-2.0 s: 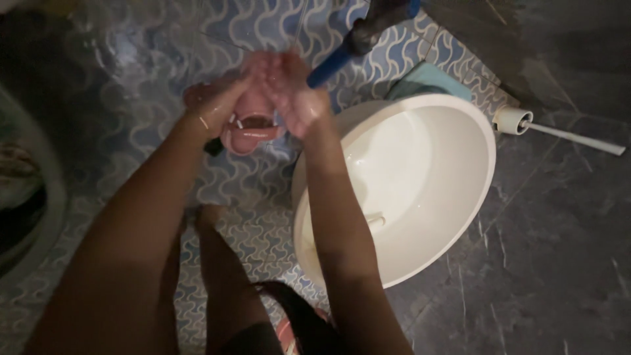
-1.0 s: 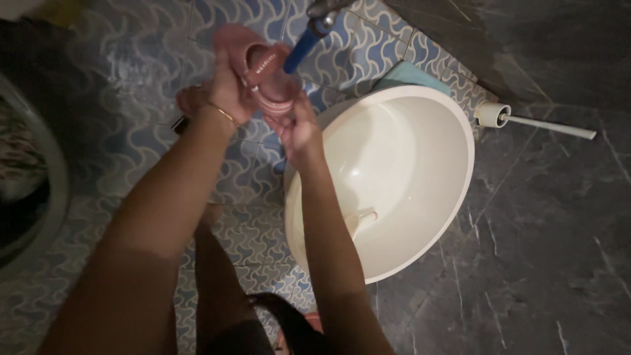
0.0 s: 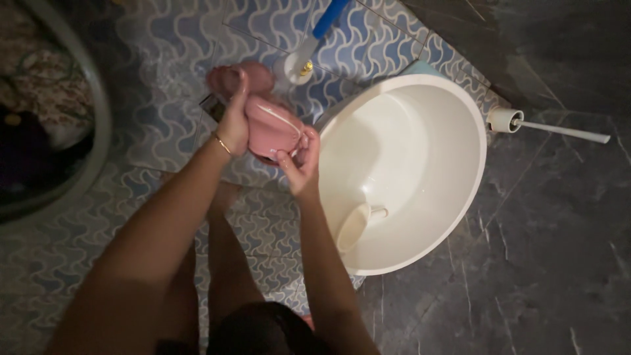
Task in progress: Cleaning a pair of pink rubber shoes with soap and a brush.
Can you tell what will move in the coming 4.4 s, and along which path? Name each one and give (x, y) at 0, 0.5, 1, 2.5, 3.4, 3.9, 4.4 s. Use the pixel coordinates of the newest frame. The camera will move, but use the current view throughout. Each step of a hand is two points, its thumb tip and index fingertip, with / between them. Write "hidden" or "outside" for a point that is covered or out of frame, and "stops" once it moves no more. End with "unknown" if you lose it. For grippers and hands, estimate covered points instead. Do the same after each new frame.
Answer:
pink rubber clog: (272, 129) (255, 169) (153, 119) stops
pink rubber clog: (237, 79) (237, 79) (237, 79) (243, 83) (250, 48) (267, 56) (267, 67)
left hand: (238, 75)/(278, 97) (232, 166)/(241, 166) (194, 140)/(168, 113) (220, 84)/(213, 82) (223, 55)/(217, 32) (238, 60)/(238, 51) (238, 71)/(241, 66)
right hand: (279, 152)/(302, 123) (250, 181)/(255, 172) (241, 131)/(245, 126) (279, 83)/(313, 62) (321, 68)/(325, 58) (310, 68)/(327, 44) (319, 69)/(329, 55)

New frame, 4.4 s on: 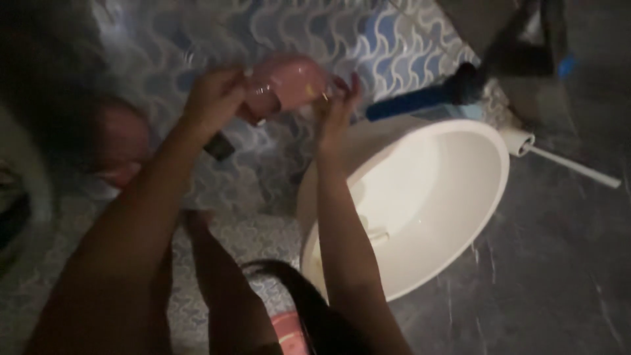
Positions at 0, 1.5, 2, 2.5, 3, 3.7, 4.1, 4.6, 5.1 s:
pink rubber clog: (282, 86) outside outside outside outside outside outside outside outside
black scrub brush: (218, 147) outside outside outside outside outside outside outside outside
left hand: (242, 83)/(245, 74) outside outside outside outside outside outside outside outside
right hand: (346, 94)/(358, 73) outside outside outside outside outside outside outside outside

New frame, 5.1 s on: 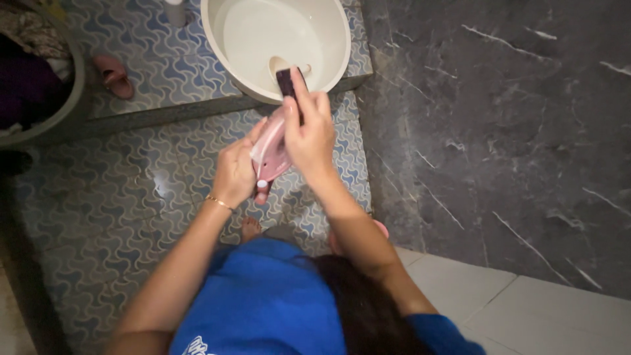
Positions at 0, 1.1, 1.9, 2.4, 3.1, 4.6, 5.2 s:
pink rubber clog: (272, 150) (255, 151) (259, 151) (259, 131) (248, 131) (251, 115) (232, 118)
black scrub brush: (289, 91) (284, 114) (273, 128) (272, 110) (299, 148) (298, 105) (272, 79)
left hand: (243, 140)/(262, 124) (217, 134)/(259, 135) (241, 119)/(265, 119) (237, 108)/(240, 116) (221, 110)/(226, 114) (243, 126)/(254, 120) (240, 162)/(268, 128)
right hand: (282, 111)/(286, 77) (293, 104)/(291, 77) (270, 148)/(271, 118) (274, 125)/(277, 95) (291, 154)/(288, 123) (273, 124)/(301, 81) (264, 113)/(267, 75)

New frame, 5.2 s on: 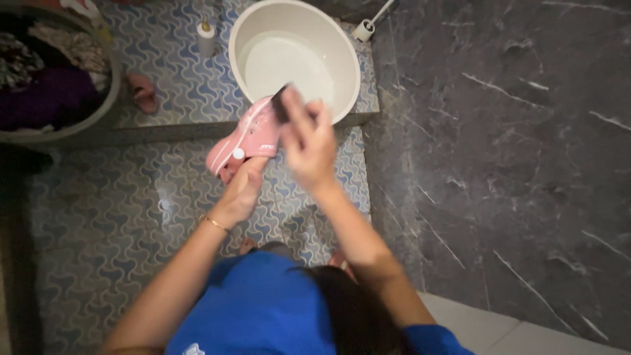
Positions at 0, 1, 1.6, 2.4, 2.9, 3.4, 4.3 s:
pink rubber clog: (247, 139) (271, 148) (256, 126) (265, 146) (245, 130) (257, 137) (261, 147)
black scrub brush: (287, 106) (300, 126) (307, 152) (298, 110) (292, 173) (291, 121) (309, 179)
left hand: (250, 176)/(278, 152) (262, 150)/(275, 129) (252, 128)/(262, 120) (246, 123)/(253, 134) (222, 114)/(238, 120) (235, 120)/(253, 134) (254, 144)/(251, 155)
right hand: (277, 135)/(283, 102) (288, 152)/(302, 119) (288, 166)/(304, 137) (290, 134)/(299, 101) (288, 180)/(293, 152) (276, 139)/(291, 110) (300, 190)/(310, 159)

